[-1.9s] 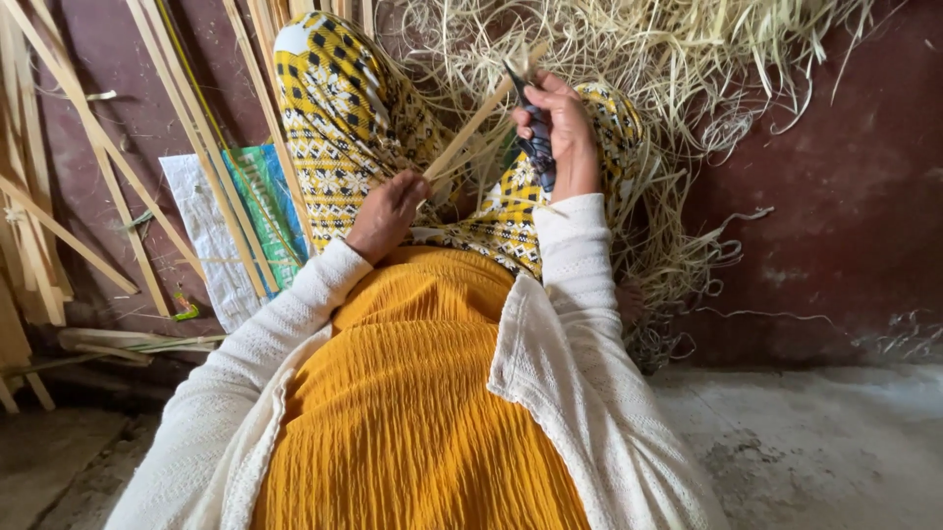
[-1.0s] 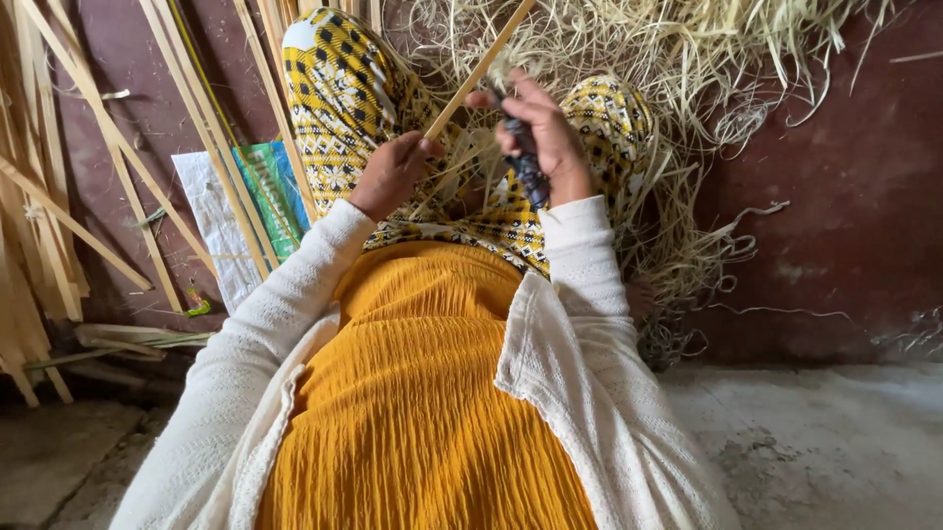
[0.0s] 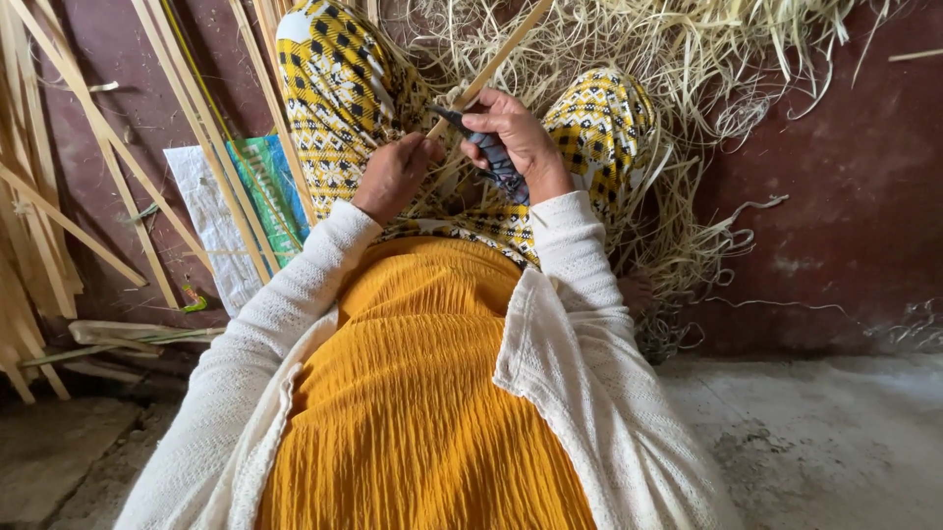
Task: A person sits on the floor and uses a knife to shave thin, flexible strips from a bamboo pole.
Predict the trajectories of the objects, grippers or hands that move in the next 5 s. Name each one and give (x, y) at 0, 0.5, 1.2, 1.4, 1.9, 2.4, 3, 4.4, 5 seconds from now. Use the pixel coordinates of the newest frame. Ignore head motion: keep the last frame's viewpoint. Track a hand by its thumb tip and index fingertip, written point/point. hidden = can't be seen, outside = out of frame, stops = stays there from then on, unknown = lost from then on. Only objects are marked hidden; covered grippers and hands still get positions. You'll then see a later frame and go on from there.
knife with dark wrapped handle: (486, 147) (498, 138) (531, 124) (535, 119) (555, 106) (483, 152) (508, 127) (524, 87) (527, 86)
long flat bamboo strip: (479, 84) (471, 98) (465, 122) (462, 127) (451, 111) (480, 68) (482, 81) (454, 124) (447, 136)
left hand: (432, 148)/(436, 161) (418, 166)/(425, 181) (414, 186)/(421, 200) (410, 192)/(416, 205) (408, 179)/(416, 181) (438, 129)/(445, 138) (441, 149)/(449, 162) (409, 182)/(427, 190) (406, 168)/(427, 182)
right hand: (468, 120)/(459, 105) (481, 107)/(474, 90) (511, 83)/(505, 69) (521, 76)/(516, 65) (551, 59)/(542, 35) (462, 121)/(456, 109) (494, 88)/(491, 73) (510, 41)/(510, 33) (512, 42)/(516, 33)

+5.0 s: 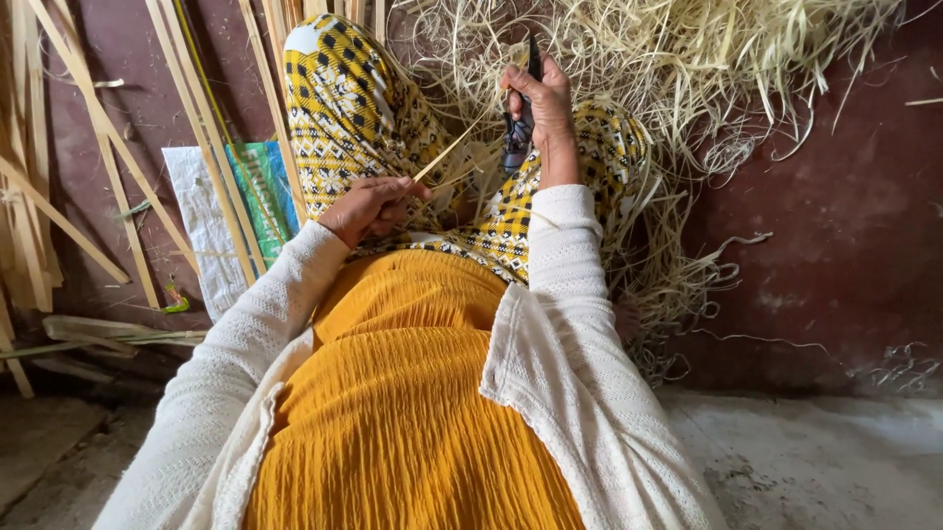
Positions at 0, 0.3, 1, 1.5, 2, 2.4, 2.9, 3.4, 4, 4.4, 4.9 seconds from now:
knife with dark wrapped handle: (525, 109) (520, 109) (524, 110) (522, 103) (493, 105) (478, 109) (449, 142) (444, 146) (452, 145) stops
long flat bamboo strip: (446, 152) (451, 140) (458, 135) (438, 122) (388, 81) (418, 92) (437, 59) (440, 57) (455, 47) stops
left hand: (406, 179)/(425, 194) (407, 181)/(428, 188) (415, 181)/(423, 171) (396, 160)/(405, 151) (388, 60)/(418, 55) (413, 110)/(413, 64) (423, 117)/(431, 106) (424, 113)/(426, 120) (429, 101)/(420, 129) (427, 106)/(434, 103) (433, 100)/(425, 133)
right hand: (512, 68)/(516, 60) (507, 74)/(509, 67) (518, 56)/(521, 61) (534, 32)/(522, 57) (484, 62)/(460, 27) (468, 69)/(455, 44) (436, 108)/(439, 53) (426, 110)/(430, 64) (435, 100)/(432, 83) (427, 112)/(429, 78) (436, 104)/(437, 92)

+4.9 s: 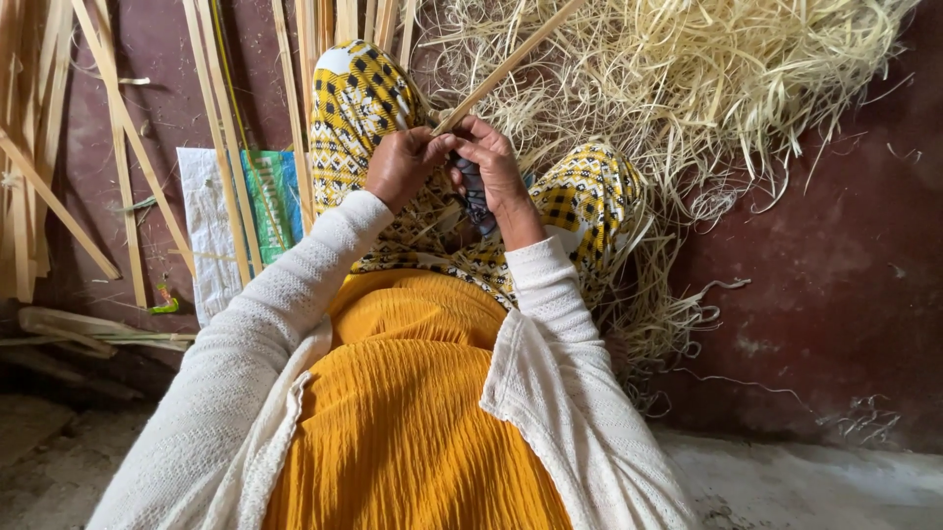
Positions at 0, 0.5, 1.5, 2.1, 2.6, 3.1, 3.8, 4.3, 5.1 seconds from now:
knife with dark wrapped handle: (469, 177) (479, 173) (527, 150) (604, 142) (484, 208) (485, 204) (507, 186) (533, 171) (602, 152)
long flat bamboo strip: (483, 90) (482, 92) (471, 138) (460, 110) (493, 123) (503, 130) (507, 130) (487, 156) (446, 127)
left hand: (455, 135)/(442, 164) (456, 142)/(441, 169) (418, 192)/(393, 234) (395, 186)/(398, 206) (452, 181)/(461, 172) (454, 175)/(459, 188) (445, 188)/(434, 219) (416, 220)/(403, 249) (372, 213)/(377, 221)
right hand: (454, 139)/(456, 129) (462, 135)/(462, 122) (518, 107)/(523, 98) (606, 101)/(608, 65) (471, 177)/(469, 144) (470, 174)/(470, 154) (498, 154)/(501, 137) (525, 139)/(526, 127) (614, 109)/(619, 84)

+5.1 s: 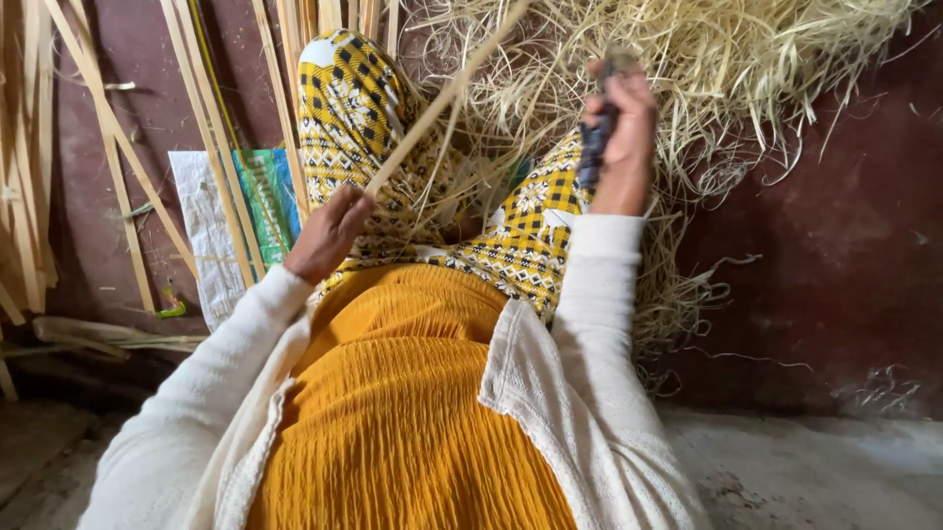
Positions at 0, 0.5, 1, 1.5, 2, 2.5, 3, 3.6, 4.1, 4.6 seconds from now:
knife with dark wrapped handle: (600, 124) (460, 187) (458, 186) (460, 185) (468, 176) (503, 152) (537, 141) (519, 160) (471, 186) (496, 167)
long flat bamboo strip: (436, 109) (461, 90) (459, 99) (463, 97) (471, 93) (480, 107) (475, 137) (449, 117) (488, 95) (483, 112)
left hand: (368, 202)/(374, 210) (434, 164)/(435, 153) (440, 155)/(434, 167) (442, 153)/(433, 171) (444, 145)/(434, 179) (426, 173)/(414, 208) (400, 214)/(380, 249) (390, 195)/(396, 211) (433, 161)/(440, 168) (429, 183)/(436, 197)
right hand: (610, 77)/(614, 50) (435, 156)/(453, 118) (440, 153)/(445, 126) (444, 152)/(444, 134) (454, 145)/(452, 133) (500, 117)/(503, 110) (539, 103)/(541, 98) (510, 122)/(503, 80) (453, 158)/(452, 144) (482, 141)/(475, 120)

